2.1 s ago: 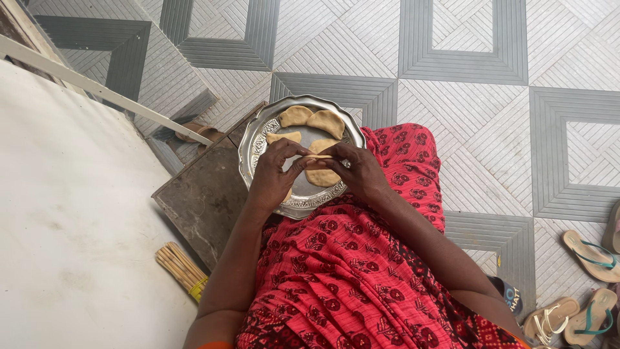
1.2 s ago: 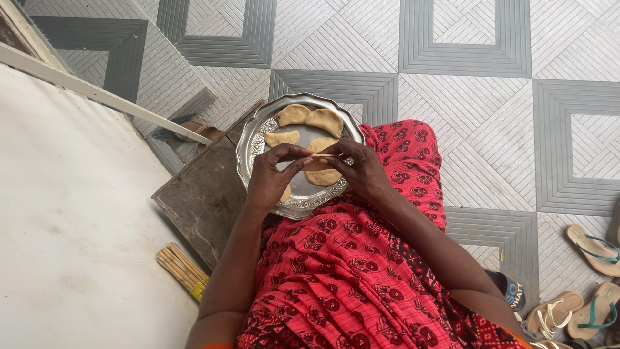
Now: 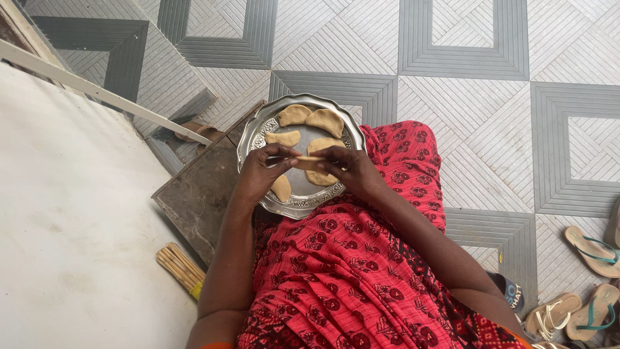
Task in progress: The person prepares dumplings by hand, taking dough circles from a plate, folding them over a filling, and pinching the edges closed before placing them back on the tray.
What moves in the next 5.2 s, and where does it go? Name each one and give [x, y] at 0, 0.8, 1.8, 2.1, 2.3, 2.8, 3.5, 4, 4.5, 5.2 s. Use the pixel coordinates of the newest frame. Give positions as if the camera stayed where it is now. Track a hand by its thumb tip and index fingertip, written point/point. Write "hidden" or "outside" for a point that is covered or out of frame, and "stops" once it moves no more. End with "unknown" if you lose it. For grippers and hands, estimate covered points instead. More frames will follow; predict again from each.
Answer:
half-moon dough dumpling: [309, 163] [298, 175] [305, 173] stops
half-moon dough dumpling: [283, 139] [284, 145] [314, 155] [317, 156] [318, 157] [318, 151] [321, 149] [323, 152] [329, 148] [331, 148]
left hand: [296, 162]/[297, 155] [277, 152]/[273, 132] [314, 155]/[312, 152] [315, 157]/[313, 153] [316, 157]/[314, 152] [320, 152]/[314, 142] [332, 151]/[337, 133] [325, 151]/[335, 139] [328, 149]/[331, 139] [328, 147]/[326, 131]
right hand: [321, 167]/[315, 157] [314, 173]/[309, 167] [327, 158]/[325, 148] [326, 158]/[327, 150] [326, 157]/[325, 150] [328, 162]/[327, 143] [339, 153]/[334, 144] [344, 152]/[348, 151] [347, 146]/[346, 143] [348, 142]/[348, 143]

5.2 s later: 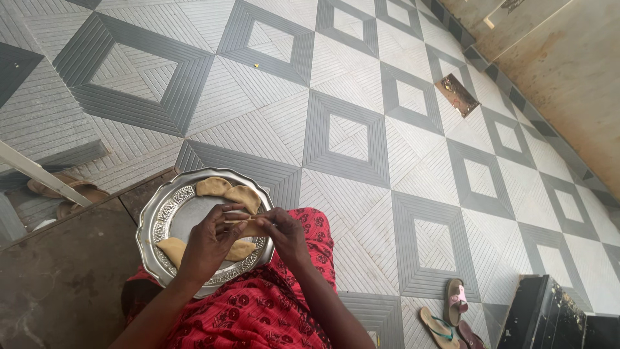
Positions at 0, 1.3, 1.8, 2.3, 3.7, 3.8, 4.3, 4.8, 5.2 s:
half-moon dough dumpling: [249, 226] [257, 220] [255, 218] [260, 206] [257, 206] [258, 206] [256, 216] [255, 217] [223, 205]
left hand: [245, 224]/[242, 208] [247, 218]/[244, 203] [243, 214]/[241, 201] [240, 207]/[231, 193] [243, 213]/[247, 203] [244, 214]/[247, 205] [250, 215]/[248, 209] [246, 216]/[242, 200] [223, 202]/[225, 194]
right hand: [260, 221]/[258, 222] [260, 219]/[256, 216] [270, 209]/[260, 199] [267, 210]/[266, 203] [267, 215]/[263, 206] [267, 211]/[265, 205] [259, 214]/[259, 208] [258, 215]/[259, 211] [257, 213]/[260, 196]

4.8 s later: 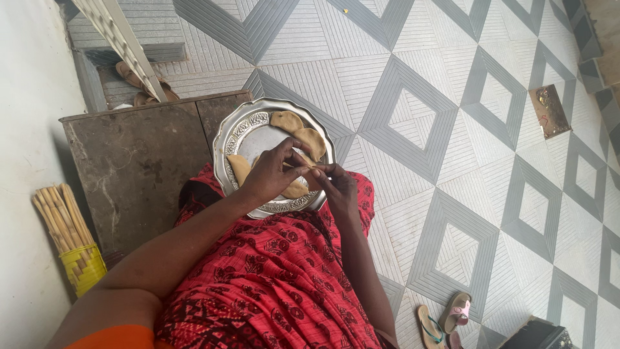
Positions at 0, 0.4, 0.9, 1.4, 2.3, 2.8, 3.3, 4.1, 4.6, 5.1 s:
half-moon dough dumpling: [310, 173] [283, 152] hidden hidden [256, 136] stops
half-moon dumpling with a dark spot: [286, 121] [286, 121] [289, 123] [299, 134] [314, 146] [308, 141] [316, 157] [320, 168] [319, 170] [322, 158]
left hand: [307, 169]/[306, 152] [286, 148]/[290, 141] [276, 124]/[279, 113] [297, 130]/[296, 124] [315, 141]/[313, 136] [305, 135]/[300, 130] [311, 150]/[311, 147] [317, 157]/[317, 151] [318, 165]/[316, 162] [312, 152]/[310, 144]
right hand: [316, 172]/[315, 169] [316, 170]/[320, 155] [318, 171]/[318, 162] [320, 167]/[325, 154] [317, 172]/[318, 165] [338, 158]/[333, 145] [323, 171]/[325, 160] [333, 165]/[331, 162] [327, 165]/[326, 160] [329, 165]/[336, 145]

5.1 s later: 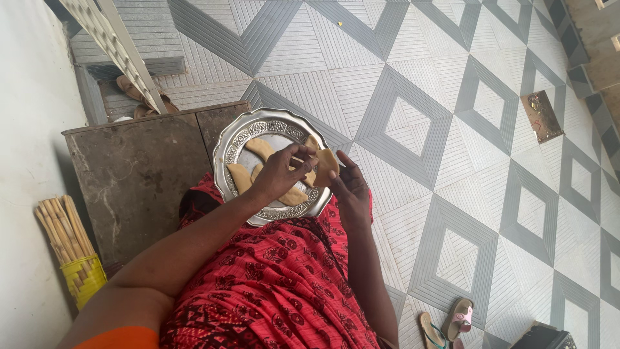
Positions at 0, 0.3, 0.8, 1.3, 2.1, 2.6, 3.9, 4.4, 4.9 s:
half-moon dumpling with a dark spot: [325, 168] [320, 177] [320, 177] [319, 175] [318, 163] [317, 171] [278, 128] stops
left hand: [315, 162]/[312, 154] [318, 170]/[315, 165] [317, 170]/[314, 157] [315, 165]/[318, 151] [305, 153]/[304, 154] [318, 176]/[312, 167] outside [285, 311]/[294, 313] [232, 172]/[242, 159]
right hand: [332, 174]/[338, 154] [325, 178]/[325, 167] [330, 174]/[325, 168] [329, 175]/[329, 160] [323, 179]/[329, 162] [332, 174]/[333, 162] [324, 175]/[322, 169] [313, 178]/[310, 171] [312, 181]/[308, 174]

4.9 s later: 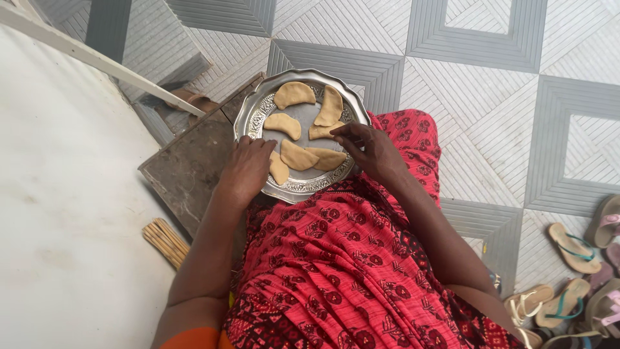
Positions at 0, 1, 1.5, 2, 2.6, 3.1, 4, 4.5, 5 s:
half-moon dough dumpling: [277, 168] [328, 152] [325, 156] [326, 152] [326, 150] [317, 140] [320, 134] [323, 147] [325, 150]
left hand: [268, 161]/[273, 144] [316, 152]/[311, 146] [317, 152]/[313, 145] [313, 149]/[310, 132] [308, 143]/[306, 130] [323, 154]/[306, 121] [308, 142]/[311, 123] [316, 154]/[319, 139] [314, 151]/[314, 142]
right hand: [338, 140]/[335, 133] [329, 159]/[325, 142] [329, 155]/[323, 142] [332, 145]/[321, 135] [332, 150]/[320, 147] [330, 154]/[320, 130] [324, 159]/[322, 137] [330, 148]/[330, 135] [332, 148]/[329, 140]

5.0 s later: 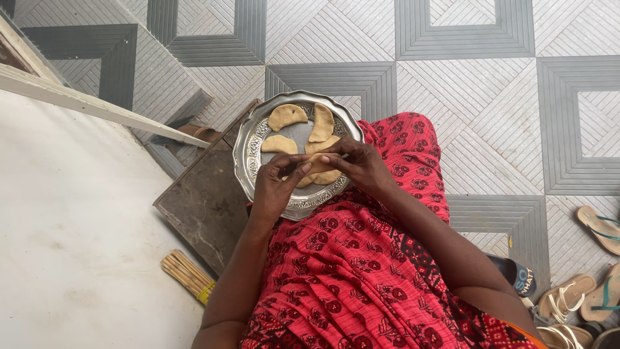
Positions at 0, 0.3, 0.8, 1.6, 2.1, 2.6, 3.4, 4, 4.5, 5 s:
half-moon dough dumpling: [305, 180] [305, 180] [305, 180] [305, 180] [305, 180] [297, 180] [317, 161] [316, 169] stops
half-moon dough dumpling: [318, 163] [318, 160] [314, 166] [263, 173] [266, 171] [250, 163] stops
left hand: [308, 166]/[308, 157] [306, 164]/[304, 153] [308, 166]/[305, 158] [254, 168]/[251, 160] [266, 162]/[267, 151] [293, 189]/[294, 171] [303, 166]/[298, 161] [311, 170]/[307, 163] [306, 163]/[306, 151] [309, 164]/[307, 158]
right hand: [325, 160]/[322, 153] [329, 153]/[319, 146] [321, 163]/[315, 152] [327, 156]/[319, 147] [326, 157]/[318, 148] [324, 158]/[316, 149] [321, 171]/[316, 153] [320, 167]/[315, 161] stops

